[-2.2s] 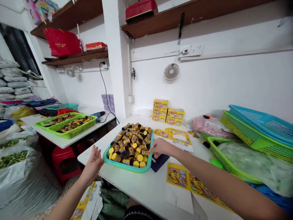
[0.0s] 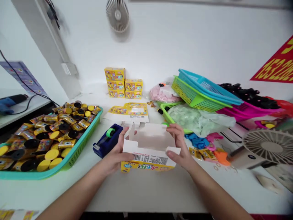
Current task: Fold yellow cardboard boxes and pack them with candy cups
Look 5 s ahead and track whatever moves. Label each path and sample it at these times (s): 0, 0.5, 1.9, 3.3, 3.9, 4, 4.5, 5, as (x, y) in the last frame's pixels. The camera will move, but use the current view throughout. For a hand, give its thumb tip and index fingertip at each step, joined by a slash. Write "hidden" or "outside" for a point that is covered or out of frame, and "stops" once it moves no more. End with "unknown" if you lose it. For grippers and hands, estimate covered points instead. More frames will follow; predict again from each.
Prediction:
yellow cardboard box: (149, 149) (148, 147) (147, 152) (146, 149) (145, 158) (145, 156) (145, 156) (143, 158)
left hand: (134, 153)/(127, 127) (128, 144)/(119, 126) (142, 163)/(142, 142) (133, 167)/(125, 141) (132, 169)/(119, 141) (132, 166)/(119, 140) (132, 165)/(122, 138) (133, 172)/(115, 145)
right hand: (167, 152)/(167, 131) (168, 152)/(174, 130) (159, 154)/(158, 131) (158, 116)/(153, 122) (142, 150)/(132, 144) (141, 148)/(132, 147) (144, 154)/(130, 149) (167, 121)/(161, 117)

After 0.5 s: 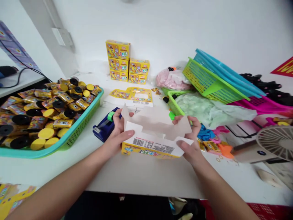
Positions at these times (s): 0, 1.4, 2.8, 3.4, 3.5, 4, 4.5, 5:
yellow cardboard box: (153, 134) (152, 139) (151, 136) (150, 145) (150, 143) (149, 143) (149, 145) (182, 170)
left hand: (134, 129)/(123, 110) (149, 150)/(148, 128) (137, 153)/(130, 126) (137, 155)/(124, 125) (137, 152)/(124, 124) (137, 151)/(127, 123) (137, 159)/(119, 128) (123, 195)/(137, 180)
right hand: (180, 142)/(188, 118) (167, 142)/(169, 118) (170, 100)/(162, 108) (148, 137)/(137, 129) (148, 135)/(137, 133) (149, 141)/(134, 134) (182, 107)/(173, 103) (235, 178)/(192, 163)

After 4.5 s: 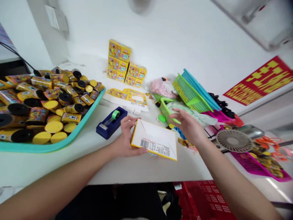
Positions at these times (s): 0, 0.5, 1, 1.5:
yellow cardboard box: (155, 141) (182, 157) (155, 132) (154, 138)
left hand: (147, 151)/(138, 125) (133, 183)/(151, 167) (141, 156)/(140, 124) (137, 159)/(144, 129)
right hand: (181, 113)/(171, 108) (213, 157)/(185, 153) (170, 145)/(172, 126) (169, 155)/(166, 136)

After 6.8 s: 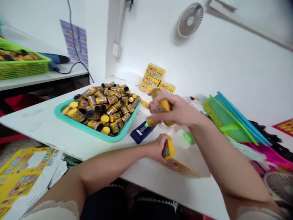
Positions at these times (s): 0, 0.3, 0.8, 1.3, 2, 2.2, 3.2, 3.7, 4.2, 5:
handful of yellow candy cups: (160, 110) (187, 151) (175, 156) (179, 161) (179, 158) (179, 158) (178, 158) (177, 159) (180, 158) (178, 156)
left hand: (171, 174)/(173, 141) (175, 173)/(171, 140) (175, 173)/(174, 145) stops
right hand: (153, 119)/(153, 114) (186, 160)/(179, 155) (174, 155)/(170, 148) (177, 154)/(180, 154) (179, 155)/(177, 149) (176, 154)/(174, 149) (177, 157)/(174, 147) (185, 160)/(179, 156) (179, 161)/(186, 164) (186, 161)/(185, 155)

